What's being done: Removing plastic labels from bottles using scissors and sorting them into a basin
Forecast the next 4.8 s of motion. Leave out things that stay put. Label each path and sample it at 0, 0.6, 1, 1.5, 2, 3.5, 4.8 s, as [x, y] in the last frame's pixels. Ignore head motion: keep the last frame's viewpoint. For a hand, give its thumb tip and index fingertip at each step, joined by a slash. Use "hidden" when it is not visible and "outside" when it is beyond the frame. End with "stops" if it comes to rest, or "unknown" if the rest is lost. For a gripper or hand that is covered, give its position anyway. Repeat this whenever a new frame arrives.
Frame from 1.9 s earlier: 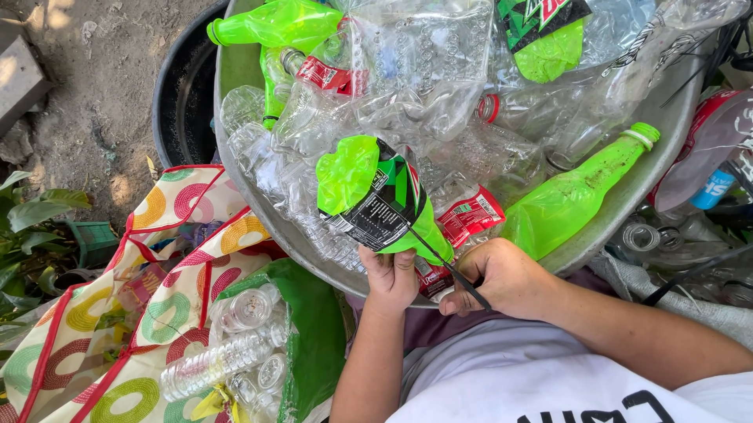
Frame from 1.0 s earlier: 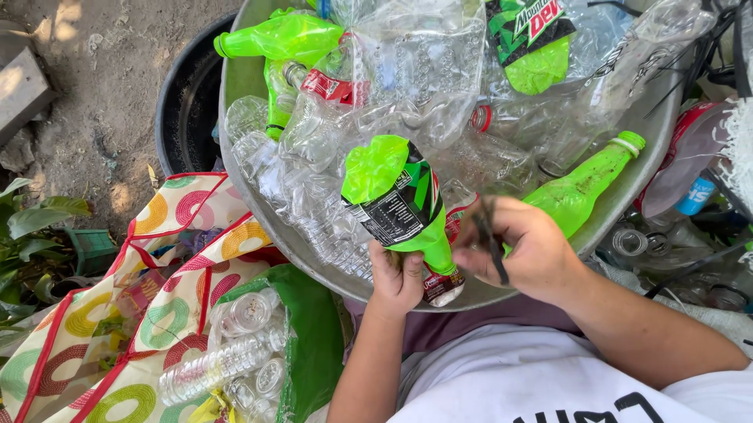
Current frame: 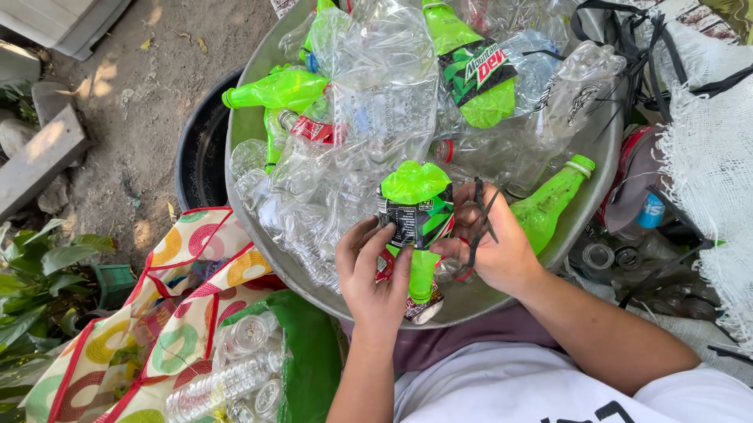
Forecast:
crushed green Mountain Dew bottle: [418, 220] [415, 225] [416, 224] [412, 223] [411, 225] [409, 231] [406, 235]
black scissors: [482, 217] [478, 218] [479, 217] [474, 216] [473, 216] [466, 216] [479, 210]
black and white plastic label piece: hidden [388, 230] [387, 235] [384, 233] [381, 236] [373, 238] [360, 235]
left hand: [412, 245]/[393, 224] [386, 240]/[383, 240] [374, 243]/[375, 247] [406, 240]/[379, 232] [382, 242]/[377, 247] [387, 239]/[369, 245] [366, 251]/[356, 234]

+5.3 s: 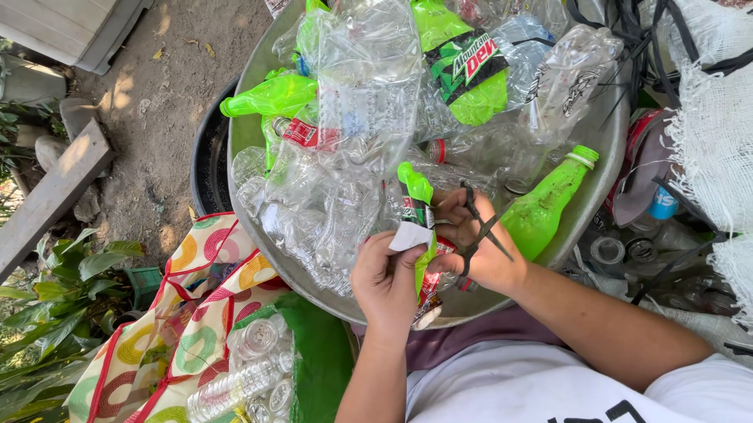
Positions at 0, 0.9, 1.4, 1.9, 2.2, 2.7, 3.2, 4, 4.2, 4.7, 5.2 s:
crushed green Mountain Dew bottle: [419, 223] [415, 227] [401, 223] [372, 216] [373, 223] [374, 221] [378, 219] [380, 217] [379, 216] [391, 211] [393, 212]
black scissors: [484, 230] [469, 230] [458, 237] [428, 277] [426, 267] stops
black and white plastic label piece: [408, 237] [409, 230] [398, 233] [338, 243] [347, 246] [356, 255] [368, 255] [391, 261] [391, 261] [390, 267] [398, 272]
left hand: [427, 244]/[414, 245] [412, 234]/[410, 236] [416, 236]/[397, 232] [353, 241]/[340, 245] [360, 240]/[352, 246] [367, 243]/[365, 250] [369, 242]/[371, 252] [368, 252]/[386, 253] [368, 253]/[387, 252] [371, 253]/[388, 256] [376, 251]/[394, 257]
right hand: [430, 275]/[447, 208] [417, 259]/[442, 218] [418, 275]/[428, 228] [449, 328]/[432, 318] [435, 315]/[444, 312] [443, 318]/[439, 314] [445, 313]/[439, 309] [440, 310]/[443, 298] [437, 308]/[444, 297] [421, 310]/[440, 305] [428, 312]/[444, 306]

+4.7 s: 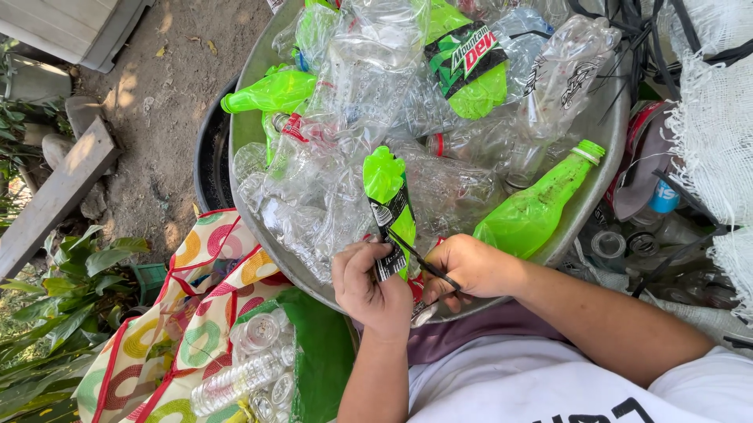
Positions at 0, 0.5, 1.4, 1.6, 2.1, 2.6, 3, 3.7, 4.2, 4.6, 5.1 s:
crushed green Mountain Dew bottle: [392, 206] [393, 206] [393, 232] [391, 234] [385, 232] [419, 228] [421, 226] [418, 233] [417, 237] stops
black scissors: [428, 267] [427, 265] [432, 261] [433, 261] [458, 242] [469, 224] [469, 223] [461, 229] [459, 229] [457, 226] [461, 223]
black and white plastic label piece: [391, 261] [398, 266] [356, 238] [355, 240] [345, 239] [403, 233] [409, 226] [411, 231] [412, 231] [411, 226] [414, 215]
left hand: [372, 247]/[389, 250] [376, 245]/[394, 251] [375, 235]/[367, 235] [369, 235]/[365, 232] [356, 233]/[358, 229] [418, 231]/[417, 233] [421, 225]/[423, 227] [417, 229]/[419, 228] [415, 226]/[417, 223] [412, 217]/[415, 216] [429, 223]/[413, 210]
right hand: [422, 304]/[441, 299] [429, 306]/[445, 301] [443, 306]/[463, 301] [445, 303]/[466, 298] [436, 283]/[443, 274] [420, 274]/[442, 215] [422, 266]/[443, 214] [422, 260]/[440, 222] [413, 258]/[429, 224] [422, 253]/[430, 222] [420, 244]/[431, 212]

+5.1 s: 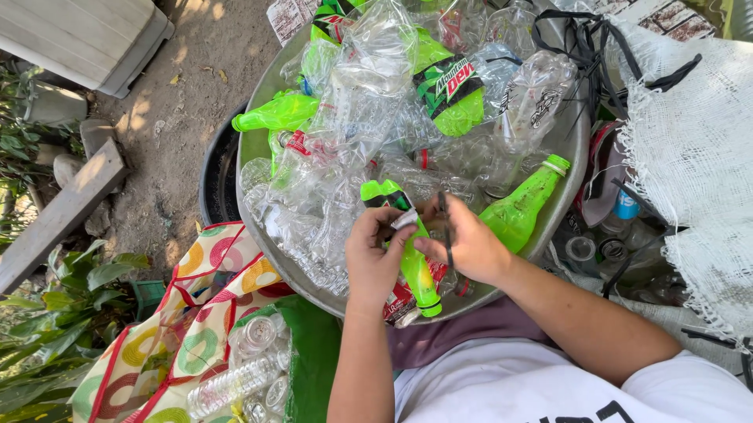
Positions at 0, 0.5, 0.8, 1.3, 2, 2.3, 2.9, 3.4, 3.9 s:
crushed green Mountain Dew bottle: [408, 243] [412, 236] [407, 238] [370, 227] [370, 220] [374, 223] [370, 215] [375, 214] [384, 213]
black scissors: [446, 228] [477, 263] [470, 266] [454, 266] [464, 259] [460, 254] [456, 249] [465, 249] [473, 251]
black and white plastic label piece: [402, 220] [421, 242] [415, 262] [385, 261] [388, 249] [378, 245] [383, 245] [385, 247] [392, 249]
left hand: [416, 228]/[402, 215] [422, 238]/[406, 234] [419, 249]/[402, 251] [384, 253]/[378, 251] [384, 244]/[374, 242] [375, 242]/[371, 237] [376, 238]/[370, 236] [367, 246]/[386, 238] [377, 243]/[391, 238]
right hand: [408, 247]/[419, 219] [480, 309]/[487, 298] [487, 314]/[492, 308] [463, 317]/[467, 303] [462, 310]/[472, 289] [459, 308]/[473, 286] [451, 304]/[471, 286] [466, 304]/[484, 283] [472, 306]/[491, 279]

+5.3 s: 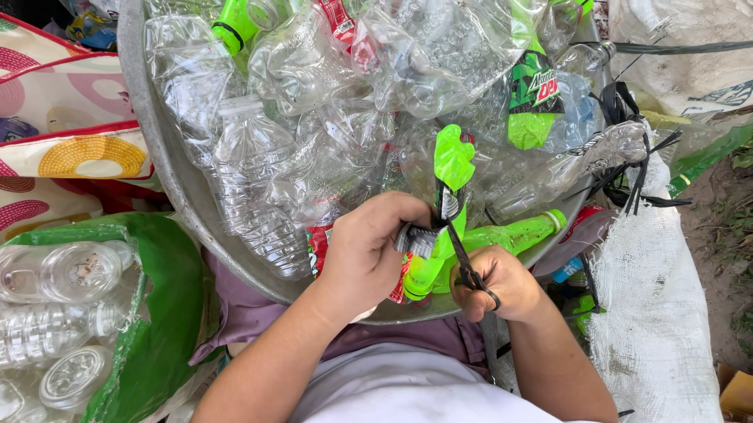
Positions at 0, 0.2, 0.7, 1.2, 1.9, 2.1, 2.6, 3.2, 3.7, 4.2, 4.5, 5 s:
crushed green Mountain Dew bottle: [445, 211] [448, 210] [459, 221] [495, 226] [469, 211] [479, 213] [486, 196] [489, 157] [489, 175] [486, 174] [479, 177] [483, 300]
black scissors: [466, 268] [461, 267] [448, 280] [442, 302] [443, 325] [448, 327] [469, 280] [470, 254] [499, 261] [496, 172] [483, 168] [529, 269]
black and white plastic label piece: [416, 240] [418, 218] [411, 241] [427, 246] [399, 272] [402, 276] [456, 277] [465, 227] [413, 207] [417, 211] [400, 228] hidden
left hand: [405, 211]/[431, 221] [411, 211]/[419, 212] [441, 240]/[429, 227] [461, 243]/[447, 237] [416, 258]/[419, 253] [418, 264]/[427, 259] [459, 277]/[466, 271] [456, 205]/[467, 208] [417, 219]/[441, 169] [439, 218]/[462, 163] [426, 232]/[447, 190] [461, 295]/[443, 190]
right hand: [472, 321]/[478, 310] [469, 328]/[471, 319] [454, 350]/[452, 330] [430, 365]/[437, 330] [453, 414]/[459, 351] [457, 417]/[460, 351] [478, 354]/[466, 319] [451, 288]/[465, 275] [477, 268]/[485, 265] [440, 176]/[509, 159] [426, 184]/[506, 156] [448, 300]/[502, 238]

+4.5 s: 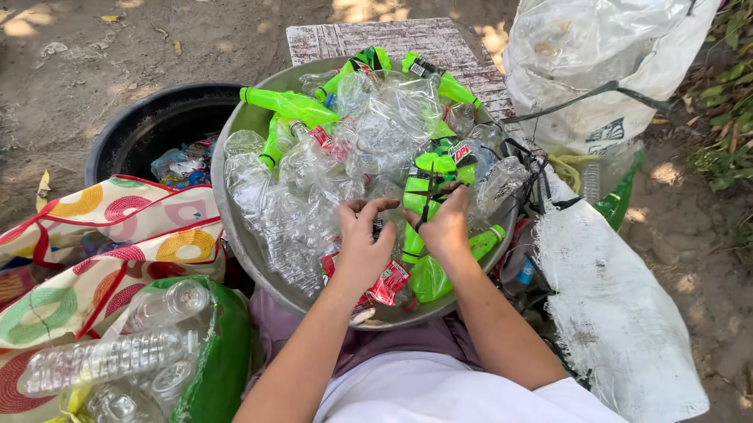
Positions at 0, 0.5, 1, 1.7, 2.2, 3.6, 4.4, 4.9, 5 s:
crushed green Mountain Dew bottle: [424, 197] [418, 239] [416, 257] [416, 266] [413, 256] [436, 239] [407, 234] [431, 238] [432, 241]
black scissors: [433, 197] [466, 239] [446, 244] [431, 236] [432, 248] [460, 240] [449, 267] [453, 271] [453, 271]
left hand: [392, 225]/[396, 200] [414, 247]/[383, 191] [408, 267]/[415, 235] [410, 253]/[403, 247] [393, 229]/[388, 226] [418, 274]/[419, 246] [389, 255]/[397, 253] [413, 262]/[406, 262] [403, 259]/[395, 262]
right hand: [402, 215]/[445, 188] [424, 273]/[444, 225] [422, 283]/[425, 233] [426, 287]/[419, 234] [429, 272]/[434, 227] [453, 231]/[449, 235] [416, 272]/[446, 254] [429, 255]/[445, 245] [429, 256]/[444, 243]

